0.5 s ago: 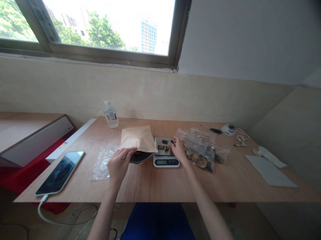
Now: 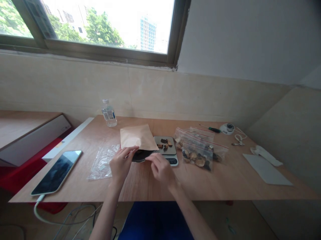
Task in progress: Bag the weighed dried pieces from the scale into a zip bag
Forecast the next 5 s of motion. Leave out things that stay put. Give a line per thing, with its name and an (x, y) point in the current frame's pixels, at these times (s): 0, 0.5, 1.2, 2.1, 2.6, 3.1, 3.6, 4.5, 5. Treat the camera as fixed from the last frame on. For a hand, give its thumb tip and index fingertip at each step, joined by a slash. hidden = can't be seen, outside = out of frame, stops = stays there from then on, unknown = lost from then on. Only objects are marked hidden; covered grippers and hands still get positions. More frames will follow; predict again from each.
small bunch of dark dried peel pieces: hidden hidden (142, 155) (159, 148) (159, 151) stops
right hand: (154, 161)/(145, 159) (139, 153)/(132, 147) (143, 160)/(136, 154) (165, 150)/(157, 146) (169, 148)/(168, 140) (174, 152)/(172, 147) (175, 144)/(172, 141) (180, 154)/(179, 149) (166, 162)/(165, 158)

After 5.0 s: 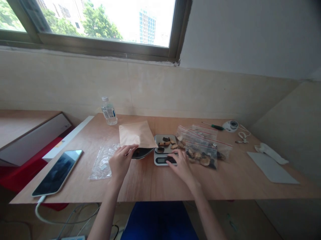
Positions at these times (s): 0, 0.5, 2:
right hand: (168, 161)/(168, 157) (168, 150)/(165, 148) (166, 138)/(165, 138)

